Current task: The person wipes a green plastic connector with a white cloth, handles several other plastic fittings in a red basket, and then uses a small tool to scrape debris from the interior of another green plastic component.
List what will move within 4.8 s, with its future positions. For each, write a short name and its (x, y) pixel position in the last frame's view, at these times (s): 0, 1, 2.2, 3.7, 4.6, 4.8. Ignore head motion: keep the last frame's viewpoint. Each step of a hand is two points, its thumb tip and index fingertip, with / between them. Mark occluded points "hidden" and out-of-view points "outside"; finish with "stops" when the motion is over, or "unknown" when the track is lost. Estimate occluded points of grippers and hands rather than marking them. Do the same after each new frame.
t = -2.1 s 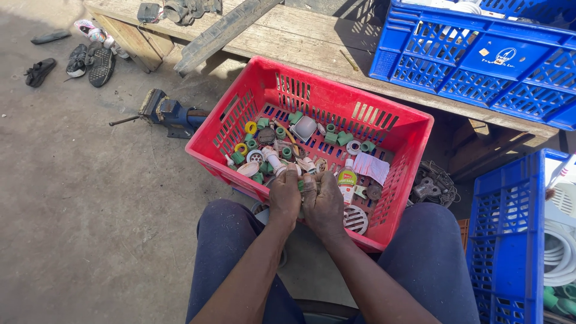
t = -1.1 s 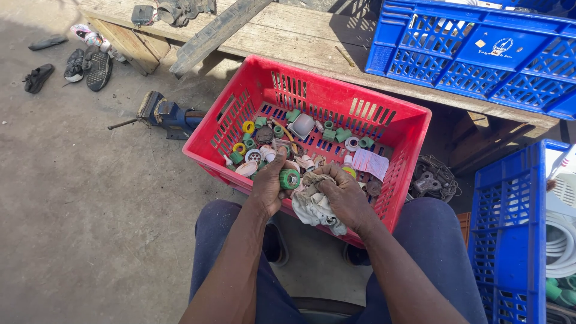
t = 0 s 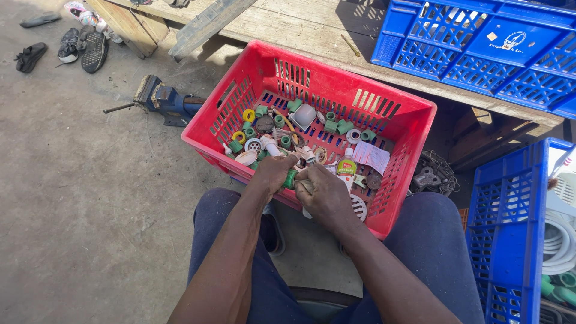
green plastic pipe connector: (290, 179) (298, 180) (294, 175) (284, 164) (289, 165) (291, 168)
dirty white cloth: (306, 187) (305, 212) (306, 217) (314, 195) (315, 200) (319, 199)
left hand: (298, 157)/(295, 173) (307, 153)/(304, 171) (304, 146)/(306, 141) (269, 140)/(291, 163) (278, 142)/(292, 158) (282, 140)/(292, 156)
right hand: (300, 182)/(296, 177) (302, 181)/(302, 193) (297, 189)/(291, 195) (317, 157)/(305, 167) (322, 158)/(316, 171) (322, 163)/(326, 178)

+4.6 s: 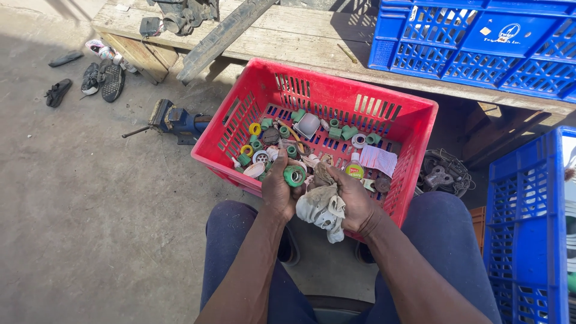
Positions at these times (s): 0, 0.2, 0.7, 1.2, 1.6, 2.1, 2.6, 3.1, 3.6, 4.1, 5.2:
green plastic pipe connector: (294, 176) (295, 178) (295, 177) (280, 166) (281, 159) (292, 177) (290, 185) (290, 183) (285, 185) (285, 170) (302, 168)
dirty white cloth: (321, 207) (324, 206) (325, 211) (350, 207) (350, 207) (347, 221) (325, 223) (323, 223) (314, 221) stops
clear plastic bottle with white cap: (354, 174) (354, 174) (354, 174) (354, 174) (351, 172) (316, 180) (317, 191) (309, 186) (300, 179) (318, 206) (322, 214)
left hand: (282, 154)/(296, 168) (285, 152)/(296, 166) (287, 151)/(295, 165) (267, 146)/(279, 156) (269, 139)/(279, 149) (298, 154)/(296, 132) (293, 160)/(290, 146) (292, 158)/(290, 142) (294, 149)/(294, 158) (280, 152)/(285, 161) (290, 143)/(311, 160)
right hand: (324, 166)/(320, 179) (325, 171)/(329, 185) (320, 186)/(315, 187) (349, 180)/(365, 182) (347, 190)/(372, 186) (338, 189)/(329, 176) (336, 190)/(325, 184) (318, 188)/(319, 177) (305, 202)/(316, 176) (331, 196)/(335, 208) (342, 192)/(345, 210)

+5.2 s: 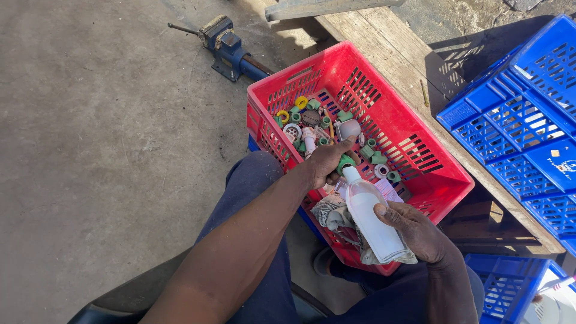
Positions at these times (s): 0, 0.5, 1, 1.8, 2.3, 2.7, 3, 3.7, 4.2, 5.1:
green plastic pipe connector: (346, 164) (348, 163) (349, 164) (349, 164) (351, 166) (352, 167) (353, 165) (354, 167) (349, 159) (332, 150)
dirty white cloth: (338, 216) (339, 217) (339, 218) (338, 215) (337, 215) (340, 216) (340, 215) (341, 217) (336, 217) (353, 210)
clear plastic bottle with white cap: (373, 217) (377, 215) (378, 214) (379, 214) (376, 215) (383, 213) (381, 213) (385, 215) (372, 207) (382, 192)
left hand: (352, 137)/(357, 162) (352, 139)/(357, 158) (352, 139)/(358, 159) (354, 140)/(358, 158) (357, 143)/(360, 161) (360, 141)/(365, 162) (359, 140)/(365, 160) (360, 142)/(367, 163) (353, 138)/(359, 154) (336, 127)/(346, 144)
right hand: (378, 206)/(364, 222) (379, 207)/(368, 220) (380, 208)/(370, 218) (376, 213)/(381, 228) (374, 211)/(380, 229) (379, 208)/(384, 229) (378, 211)/(388, 228) (382, 210)/(395, 230) (373, 214)/(374, 214) (367, 191)/(380, 197)

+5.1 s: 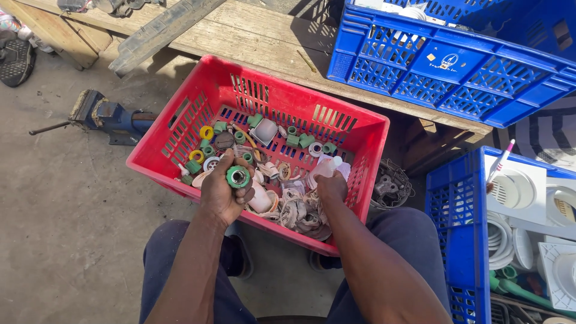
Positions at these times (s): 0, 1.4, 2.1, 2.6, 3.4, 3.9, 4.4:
green plastic pipe connector: (238, 176) (242, 177) (246, 185) (253, 197) (268, 197) (268, 202) (273, 208)
clear plastic bottle with white cap: (324, 171) (342, 154) stops
white and pink toothbrush: (500, 164) (500, 164) (416, 202) (319, 246) (314, 218) (316, 217) (320, 224)
left hand: (229, 153)/(246, 163) (235, 150)/(252, 164) (237, 161)/(253, 174) (240, 170)/(260, 185) (260, 176)/(277, 191) (265, 189)/(278, 199) (276, 191)/(284, 205)
right hand: (312, 178)/(328, 174) (450, 90)/(448, 89) (473, 141)/(465, 146) (305, 228)/(290, 207) (294, 219)/(298, 218) (302, 221)/(305, 220) (301, 219)/(307, 224)

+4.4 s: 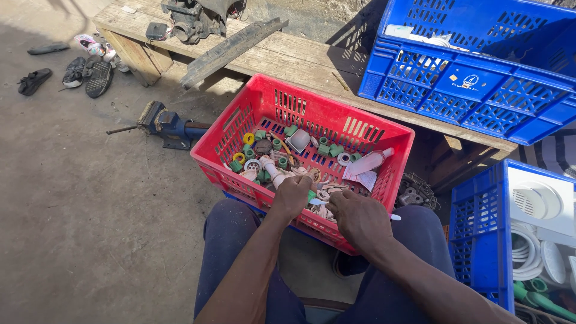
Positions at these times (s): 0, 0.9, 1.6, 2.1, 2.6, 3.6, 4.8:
green plastic pipe connector: (310, 195) (309, 188) (302, 183) (309, 191) (306, 194) (285, 176) (289, 183)
white and pink toothbrush: (351, 209) (336, 230) (332, 226) (346, 210) (347, 198) (323, 186) (321, 219)
left hand: (313, 180)/(319, 194) (307, 166)/(315, 182) (296, 161)/(308, 178) (310, 176)/(315, 186) (310, 185)/(312, 196) (274, 159)/(288, 167) (291, 163)/(296, 178)
right hand: (334, 205)/(338, 211) (317, 203)/(314, 213) (315, 197)/(317, 202) (321, 203)/(326, 210) (319, 203)/(325, 201) (319, 190)/(316, 181) (303, 206)/(302, 204)

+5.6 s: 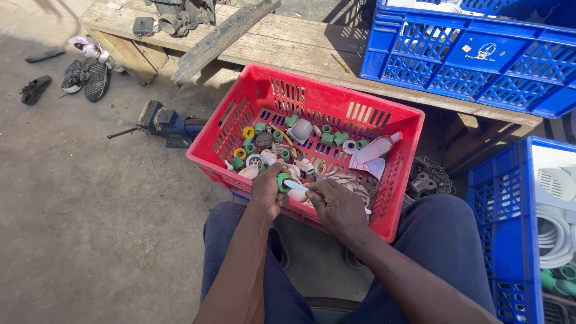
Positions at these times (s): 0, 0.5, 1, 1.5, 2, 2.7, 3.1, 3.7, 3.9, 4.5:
green plastic pipe connector: (284, 183) (290, 182) (288, 181) (286, 176) (283, 176) (289, 180) (290, 178) (288, 173) (289, 167) (292, 165)
white and pink toothbrush: (320, 196) (315, 194) (319, 198) (317, 197) (317, 196) (330, 190) (320, 194) (326, 183) (331, 181) (388, 146)
left hand: (279, 161)/(289, 175) (285, 161)/(295, 174) (277, 162)/(291, 172) (277, 160)/(291, 168) (272, 159)/(286, 166) (281, 159)/(294, 170) (280, 158)/(295, 166) (274, 153)/(289, 162) (275, 150)/(289, 158) (281, 146)/(294, 155)
right hand: (307, 190)/(308, 189) (307, 189)/(304, 191) (306, 187)/(305, 190) (306, 192)/(306, 189) (306, 188)/(305, 188) (319, 184)/(317, 183) (309, 187)/(306, 188) (317, 177)/(313, 181) (325, 171)/(324, 179) (363, 149)/(385, 158)

